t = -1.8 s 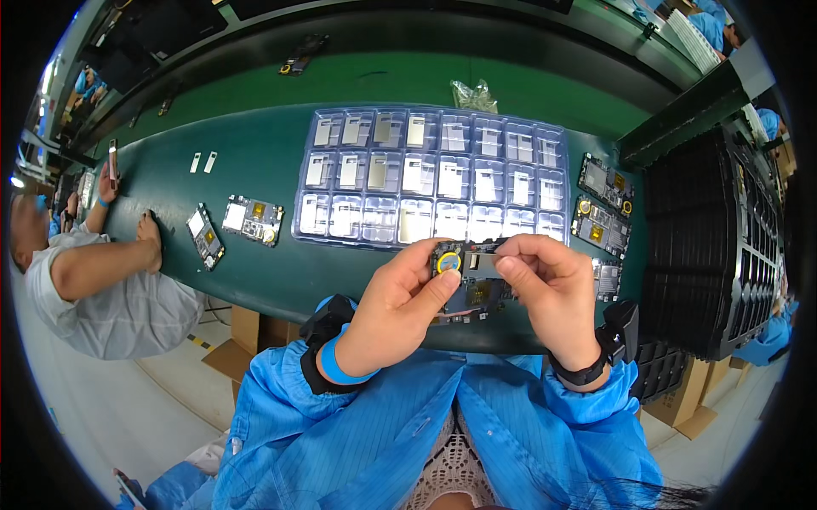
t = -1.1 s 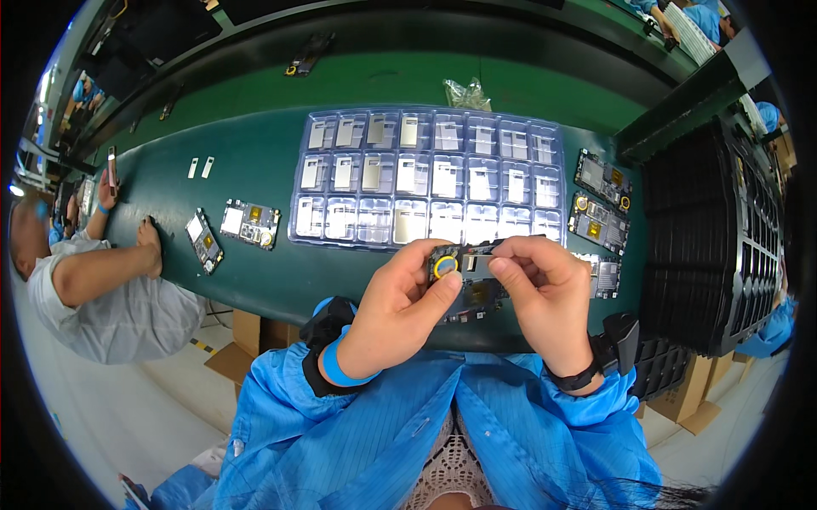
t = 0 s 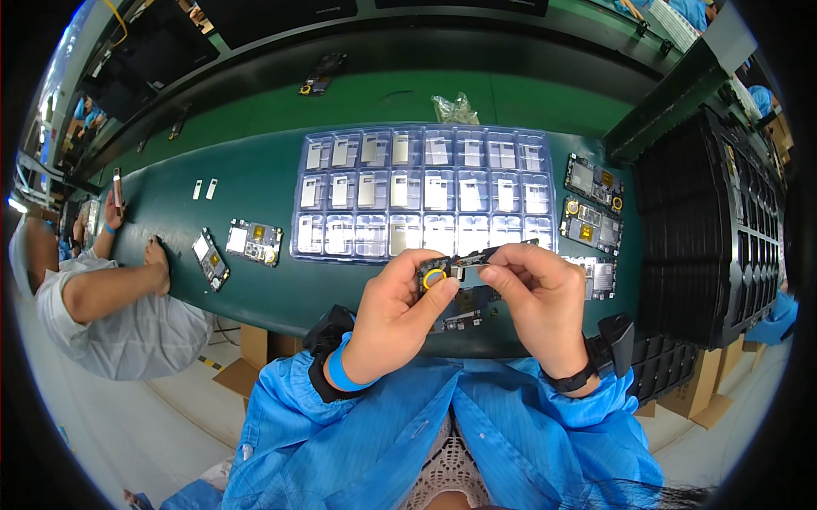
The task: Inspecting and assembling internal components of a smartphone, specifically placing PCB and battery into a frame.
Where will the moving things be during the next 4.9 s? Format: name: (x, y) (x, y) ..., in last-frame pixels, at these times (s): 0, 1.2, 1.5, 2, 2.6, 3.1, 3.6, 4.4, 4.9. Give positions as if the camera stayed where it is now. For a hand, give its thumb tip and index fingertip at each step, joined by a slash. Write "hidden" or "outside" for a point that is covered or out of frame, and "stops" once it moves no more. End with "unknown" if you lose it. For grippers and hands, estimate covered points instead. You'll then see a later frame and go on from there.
phone circuit board with yellow ring: (471, 275) (481, 286) (490, 283) (524, 272) (739, 278) (741, 265) (748, 247) hidden hidden
small metal shield cover: (468, 274) (476, 284) (485, 277) (512, 272) (739, 267) (741, 255) hidden hidden hidden
phone circuit board with yellow ring: (323, 74) (323, 74) (323, 74) (323, 74) (323, 74) (323, 74) (323, 74) (390, 57) (320, 184)
left hand: (456, 285)/(453, 262) (454, 283)/(448, 274) (463, 277)/(460, 264) (479, 273)/(478, 247) (414, 230)/(414, 207) (388, 212)/(390, 196) (370, 212)/(371, 198) (355, 212)/(357, 194) (287, 223)/(286, 205)
right hand: (488, 271)/(495, 263) (492, 276)/(512, 263) (499, 282)/(513, 264) (541, 276)/(548, 257) (745, 289)/(746, 280) (743, 283)/(749, 281) (540, 96)/(547, 87) (418, 52)/(427, 48) (432, 199)/(458, 192)

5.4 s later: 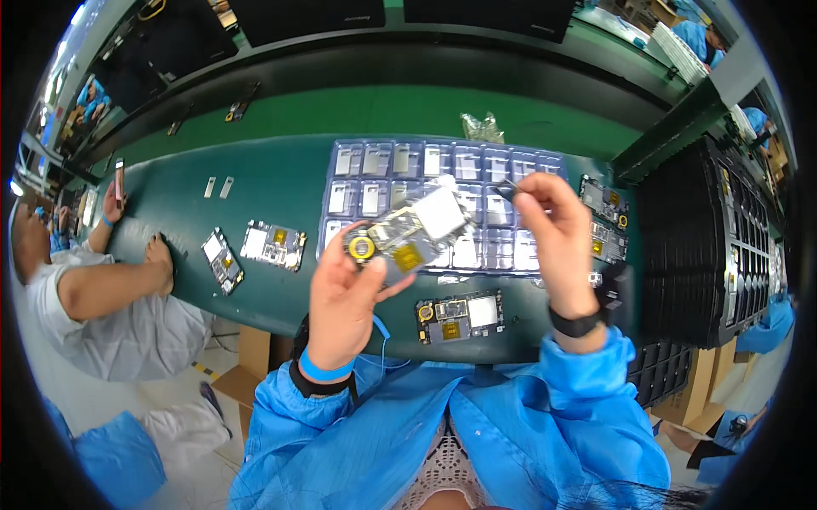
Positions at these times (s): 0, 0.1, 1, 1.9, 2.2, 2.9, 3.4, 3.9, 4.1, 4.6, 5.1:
phone circuit board with yellow ring: (411, 233) (438, 248) (478, 273) (489, 264) (490, 272) (490, 279) (497, 277) (510, 275) (512, 274) (753, 258) (735, 271)
small metal shield cover: (507, 190) (503, 233) (482, 266) (486, 270) (487, 273) (488, 281) (496, 270) (507, 272) (512, 275) (759, 256) (739, 269)
left hand: (381, 262)/(372, 224) (409, 270)/(403, 234) (466, 291)/(467, 256) (469, 282)/(460, 271) (470, 283)/(461, 274) (472, 281)/(462, 276) (476, 268)/(469, 262) (488, 268)/(480, 264) (490, 270)/(482, 268) (480, 237)/(472, 215) (448, 228)/(445, 213)
right hand: (519, 201)/(516, 196) (521, 231)/(515, 227) (500, 260)/(499, 255) (495, 274)/(507, 265) (500, 273)/(518, 262) (498, 278)/(520, 257) (514, 274)/(525, 249) (524, 274)/(534, 253) (533, 276)/(546, 263) (762, 277)/(765, 273) (743, 280)/(742, 288)

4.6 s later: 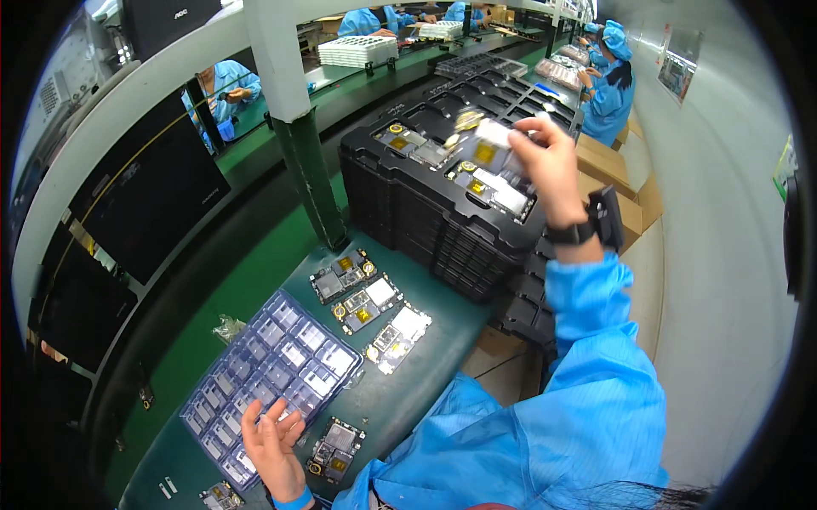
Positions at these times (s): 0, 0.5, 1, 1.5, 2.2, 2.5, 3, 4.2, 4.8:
phone circuit board with yellow ring: (486, 143) (506, 154) (508, 152) hidden hidden hidden hidden hidden hidden
small metal shield cover: (492, 131) (507, 148) hidden hidden hidden hidden hidden hidden hidden
phone circuit board with yellow ring: (144, 389) (144, 389) (144, 389) (144, 389) (152, 366) (186, 441) (186, 489) (270, 448) (273, 447)
small metal shield cover: hidden hidden hidden hidden hidden hidden (248, 406) (278, 434) (279, 434)
left hand: (261, 417)/(257, 401) (251, 423)/(249, 411) (232, 444)/(226, 433) (239, 449)/(232, 443) (238, 455)/(233, 448) (200, 470)/(194, 459) outside (280, 457)/(259, 435) (283, 455)/(260, 431)
right hand: (514, 138)/(516, 128) (519, 150)/(528, 152) (531, 159)/(531, 155) (155, 356)/(153, 337) (146, 347)/(151, 341) (179, 415)/(187, 413) (256, 414)/(255, 399) (283, 427)/(278, 420) (283, 426)/(279, 419)

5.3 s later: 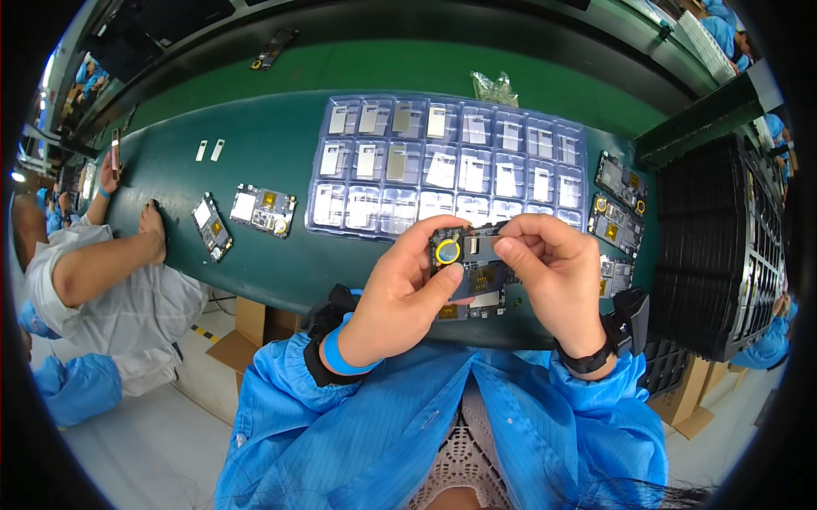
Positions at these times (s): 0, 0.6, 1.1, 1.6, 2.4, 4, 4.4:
phone circuit board with yellow ring: (475, 259) (481, 261) (483, 260) (486, 260) (501, 256) stops
small metal shield cover: (481, 247) (486, 250) (493, 251) (493, 252) (495, 254) (508, 253) (508, 253)
left hand: (460, 270)/(465, 223) (463, 272)/(468, 226) (470, 273)/(474, 227) (474, 272)/(480, 228) (479, 271)/(475, 230) (485, 278)/(483, 231) (486, 277)/(485, 230)
right hand: (502, 245)/(504, 235) (506, 247)/(512, 239) (512, 247)/(512, 240) (512, 247)/(513, 240) (515, 252)/(522, 241) (529, 249)/(534, 241) (527, 249)/(534, 241)

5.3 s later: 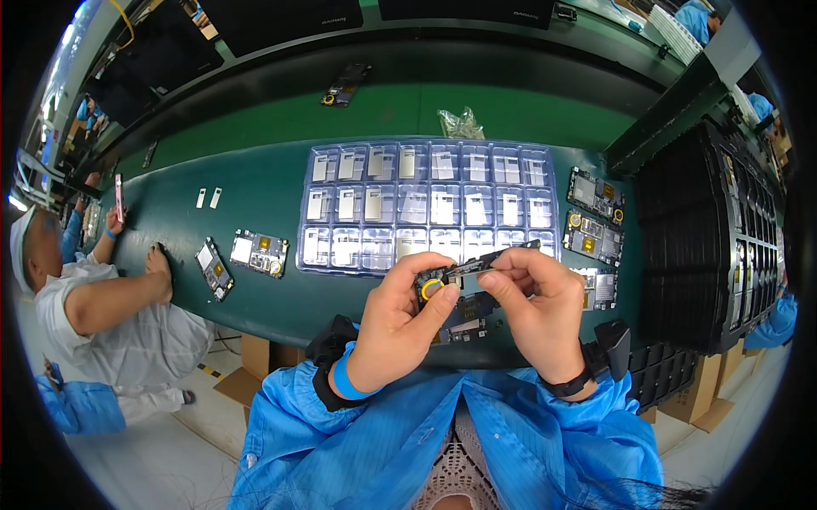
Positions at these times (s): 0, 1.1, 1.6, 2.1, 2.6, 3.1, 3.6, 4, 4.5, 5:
phone circuit board with yellow ring: (470, 280) (472, 283) (477, 279) (470, 287) (496, 267) (763, 244) (734, 190) (735, 197) (734, 188) (735, 182)
small metal shield cover: (470, 282) (474, 285) (472, 284) (474, 288) (512, 272) (769, 242) (740, 187) (742, 197) hidden hidden
left hand: (454, 294)/(450, 263) (455, 298)/(451, 267) (454, 295)/(450, 264) (460, 288)/(453, 266) (490, 273)/(485, 251) (427, 232)/(418, 205) (382, 211)/(381, 196) (377, 205)/(379, 193) (378, 208)/(379, 196) (381, 213)/(383, 201)
right hand: (487, 278)/(496, 268) (494, 276)/(512, 272) (499, 269)/(520, 247) (491, 283)/(506, 270) (534, 278)/(543, 257) (767, 254)/(770, 254) (741, 195)/(744, 197) (746, 206)/(747, 205) (739, 189)/(736, 195) (734, 182)/(739, 186)

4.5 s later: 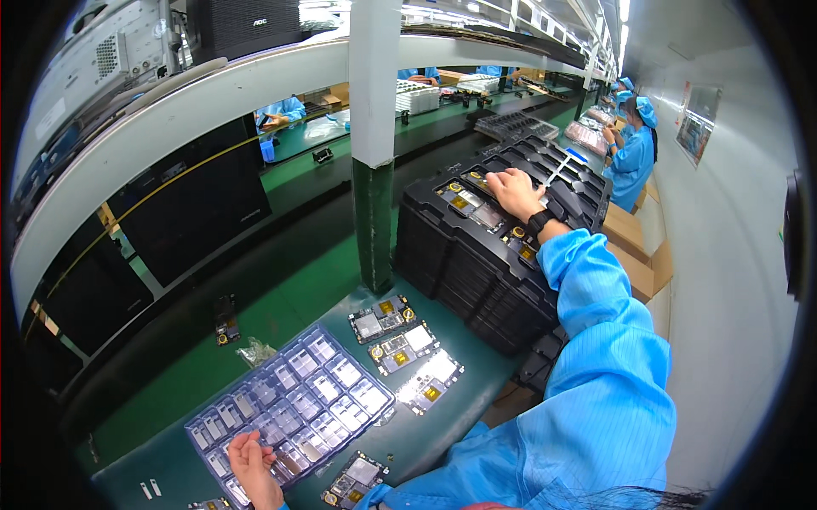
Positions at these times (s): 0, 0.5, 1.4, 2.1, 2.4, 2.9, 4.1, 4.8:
phone circuit board with yellow ring: (226, 319) (226, 319) (226, 319) (226, 319) (266, 287) (256, 283) (188, 503) (284, 487)
left hand: (251, 443)/(247, 434) (255, 445)/(252, 436) (257, 445)/(255, 437) (228, 320)/(214, 313) (270, 305)/(236, 303) (273, 298)/(249, 292) outside (304, 486)/(283, 465)
right hand: (488, 182)/(493, 185) (480, 184)/(489, 177) (490, 196)/(495, 189) (489, 190)/(501, 193) (488, 196)/(504, 195) (525, 164)/(527, 147) (319, 451)/(318, 438) (327, 446)/(319, 439)

